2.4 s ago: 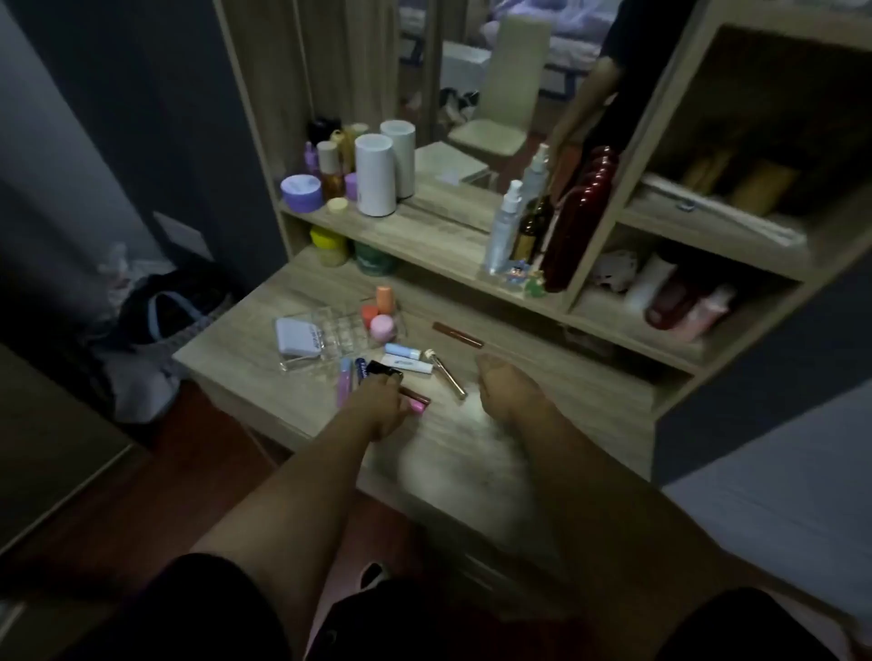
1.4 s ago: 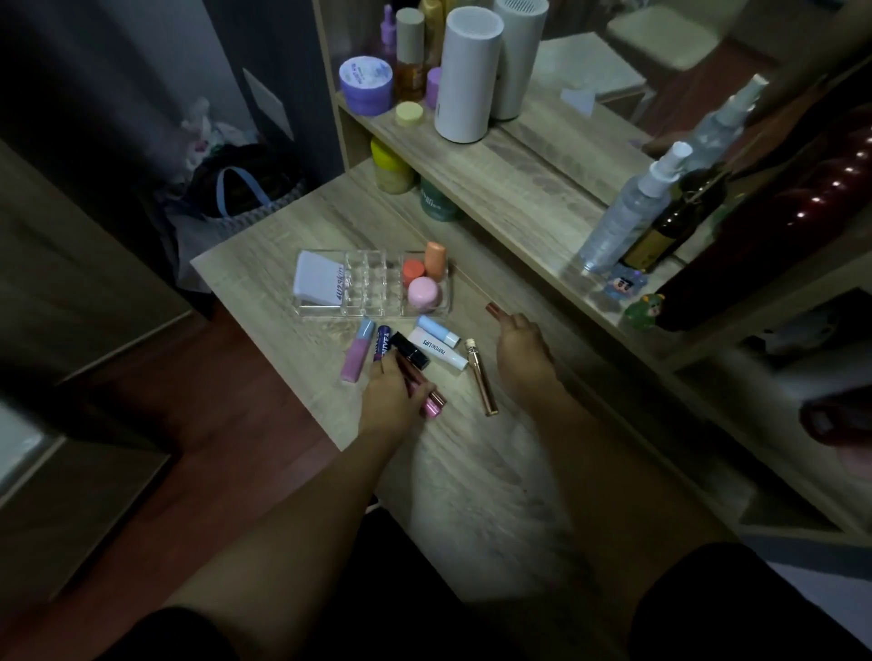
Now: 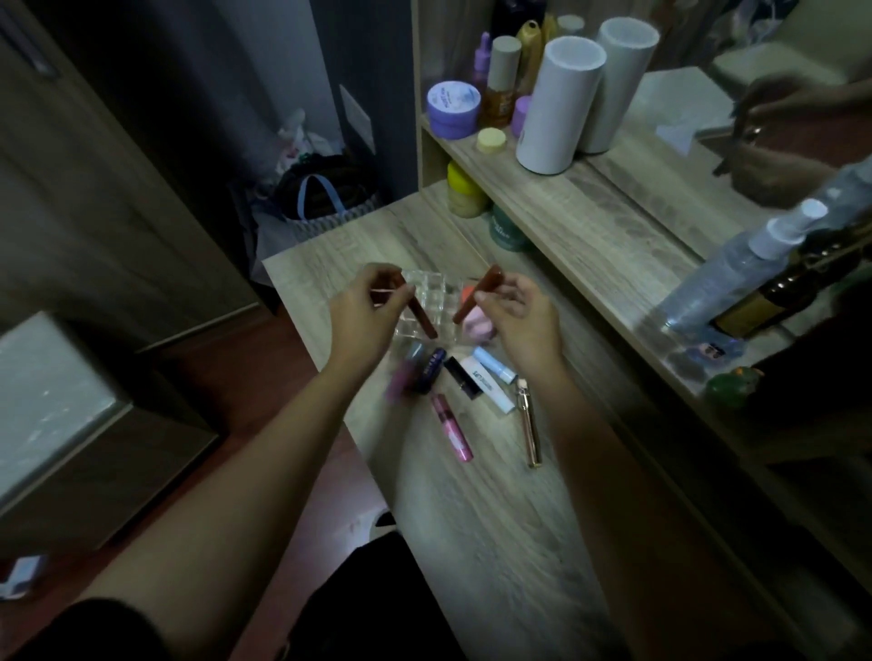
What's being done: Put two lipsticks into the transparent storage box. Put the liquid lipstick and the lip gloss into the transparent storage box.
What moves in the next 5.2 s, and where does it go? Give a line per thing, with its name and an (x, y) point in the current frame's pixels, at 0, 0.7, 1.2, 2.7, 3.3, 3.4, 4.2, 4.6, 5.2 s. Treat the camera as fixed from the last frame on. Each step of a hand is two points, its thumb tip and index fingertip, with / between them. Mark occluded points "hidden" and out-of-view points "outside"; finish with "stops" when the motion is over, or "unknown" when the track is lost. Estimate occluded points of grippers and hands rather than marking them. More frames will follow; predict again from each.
slim reddish-brown lipstick: (417, 309) (405, 264) stops
slim reddish-brown lipstick: (477, 294) (433, 272) stops
pink liquid lipstick with blue cap: (405, 371) (405, 371) (405, 371) (390, 313) (392, 280) (398, 283) (409, 287) stops
slim metallic gold lip gloss: (527, 423) hidden hidden (475, 332) (458, 266) stops
white squeeze tube: (486, 383) (486, 383) (486, 383) (486, 383) (486, 383) (486, 383) (486, 383) (486, 383) (501, 438)
left hand: (408, 285)/(400, 275) (410, 264)/(409, 247) (408, 268)/(405, 239) (396, 328)/(397, 297) (400, 289)/(402, 278) (404, 293)/(404, 278) (407, 297)/(400, 271) (440, 381)/(443, 376) (453, 447)/(444, 419)
right hand: (480, 298)/(484, 280) (436, 284)/(438, 269) (435, 282)/(440, 259) (475, 315)/(481, 298) (459, 279)/(464, 263) (458, 276)/(461, 261) (456, 282)/(472, 256) (505, 361)/(499, 348) (491, 455)/(508, 432)

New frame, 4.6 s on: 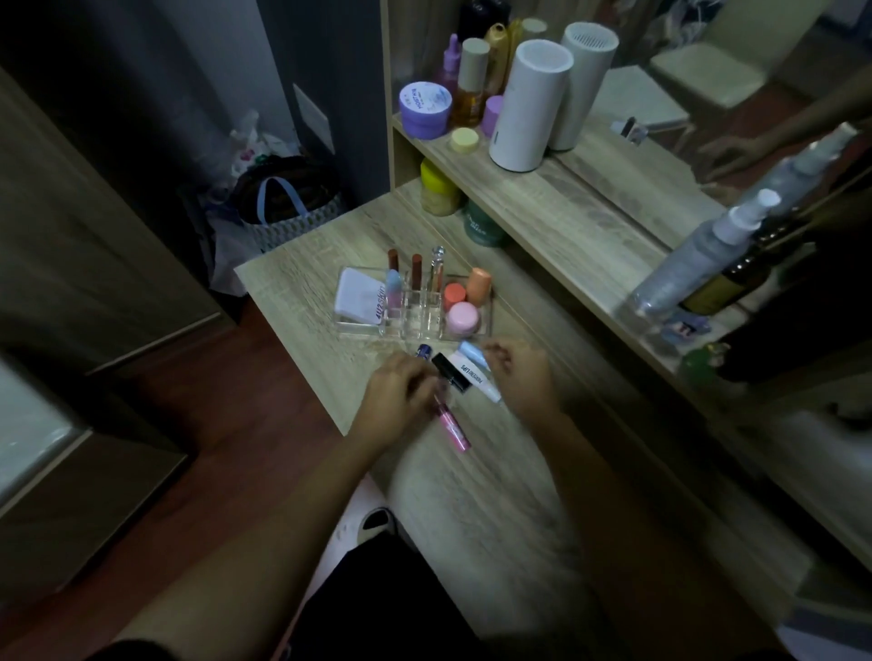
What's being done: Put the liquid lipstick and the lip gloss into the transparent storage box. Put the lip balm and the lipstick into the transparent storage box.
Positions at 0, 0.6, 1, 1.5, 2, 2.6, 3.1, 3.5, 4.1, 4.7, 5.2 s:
bright pink lip gloss: (451, 425) (449, 432) (413, 354) (410, 277) (414, 283) stops
white squeeze tube: (474, 376) (492, 428) (454, 371) (454, 288) (440, 283) (434, 300) stops
navy blue lip balm: (421, 358) (421, 358) (421, 358) (421, 358) (421, 358) (421, 358) (418, 364) (412, 391) (381, 309) (394, 313) (391, 311)
light blue lip balm: (474, 356) (474, 356) (474, 356) (474, 356) (474, 356) (474, 356) (474, 356) (490, 381) (430, 306) (408, 309) (407, 307)
left hand: (433, 378)/(434, 373) (449, 441)/(437, 415) (424, 369)/(412, 358) (416, 281)/(412, 269) (415, 287)/(410, 272) (412, 290)/(402, 273) (418, 356)/(412, 350) (420, 405)/(401, 385) (392, 320)/(378, 309) (393, 318)/(390, 307) (393, 316)/(389, 306)
right hand: (492, 353)/(485, 342) (485, 446)/(499, 422) (454, 374)/(459, 369) (462, 295)/(465, 280) (447, 294)/(449, 283) (443, 303)/(450, 283) (493, 357)/(493, 346) (489, 394)/(493, 376) (422, 321)/(432, 301) (412, 322)/(414, 307) (405, 316)/(415, 306)

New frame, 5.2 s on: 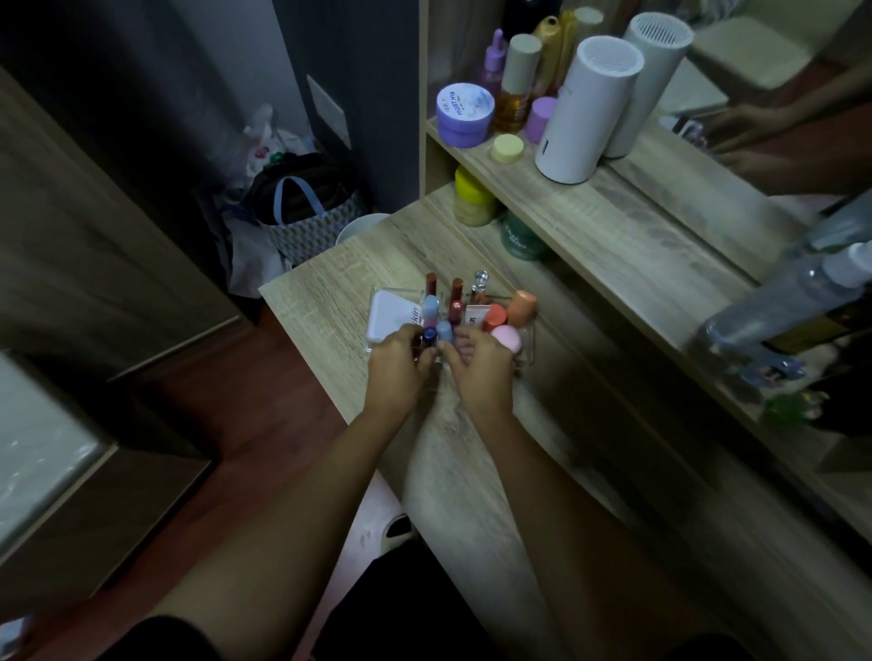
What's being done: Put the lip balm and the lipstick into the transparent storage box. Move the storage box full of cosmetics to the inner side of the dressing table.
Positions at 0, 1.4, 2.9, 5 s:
slim reddish-brown lipstick: (431, 285) (431, 285) (431, 285) (692, 476)
slim reddish-brown lipstick: (456, 290) (456, 290) (456, 290) (717, 499)
pink liquid lipstick with blue cap: (431, 309) (431, 309) (431, 309) (665, 496)
slim metallic gold lip gloss: (478, 288) (478, 288) (478, 288) (751, 518)
bright pink lip gloss: (455, 312) (455, 312) (455, 312) (690, 516)
white squeeze tube: (474, 316) (474, 316) (474, 316) (714, 539)
navy blue lip balm: (428, 338) (429, 339) (429, 339) (634, 521)
light blue lip balm: (444, 333) (449, 341) (449, 341) (658, 541)
black lipstick: hidden (476, 368) (470, 341) (684, 564)
transparent cosmetics storage box: (451, 328) (451, 328) (451, 328) (664, 532)
left hand: (431, 345)/(425, 332) (451, 435)/(443, 390) (445, 426)/(439, 386) (593, 519)/(608, 444)
right hand: (444, 344)/(453, 331) (475, 376)/(476, 355) (475, 357)/(488, 331) (707, 626)/(747, 598)

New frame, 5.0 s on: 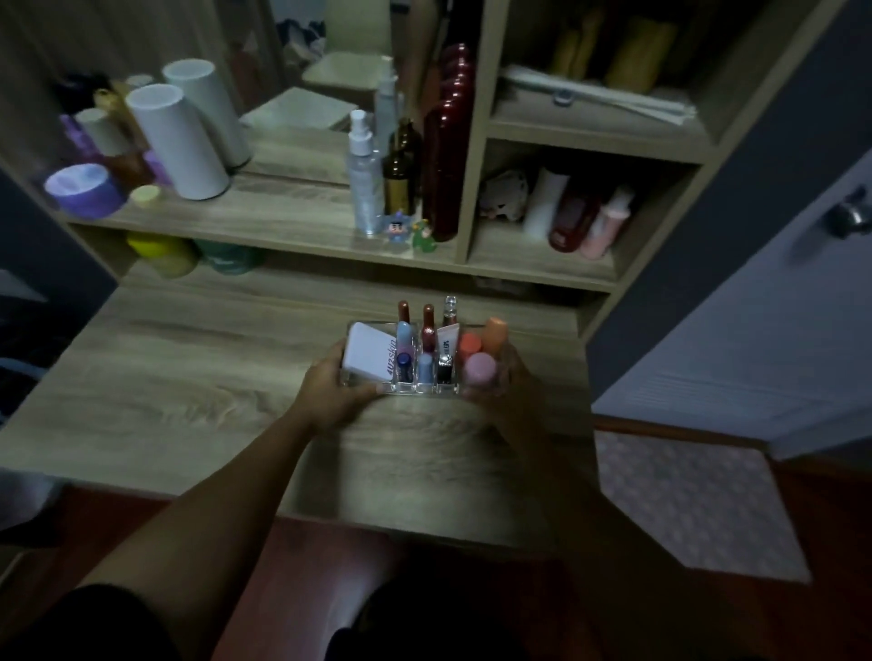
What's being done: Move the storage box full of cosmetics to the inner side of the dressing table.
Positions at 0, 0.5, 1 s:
slim reddish-brown lipstick: (403, 312) (431, 300) (432, 300)
slim reddish-brown lipstick: (428, 315) (453, 306) (454, 306)
pink liquid lipstick with blue cap: (405, 337) (429, 322) (430, 322)
slim metallic gold lip gloss: (450, 311) (473, 303) (473, 302)
bright pink lip gloss: (428, 338) (451, 327) (451, 327)
white squeeze tube: (448, 339) (469, 330) (469, 333)
navy blue lip balm: (403, 367) (426, 349) (426, 349)
light blue lip balm: (425, 367) (445, 352) (446, 353)
black lipstick: (446, 367) (463, 354) (462, 357)
transparent cosmetics storage box: (424, 358) (445, 344) (444, 345)
left hand: (385, 388)/(364, 338) (403, 366)/(391, 318) (404, 366)/(382, 313)

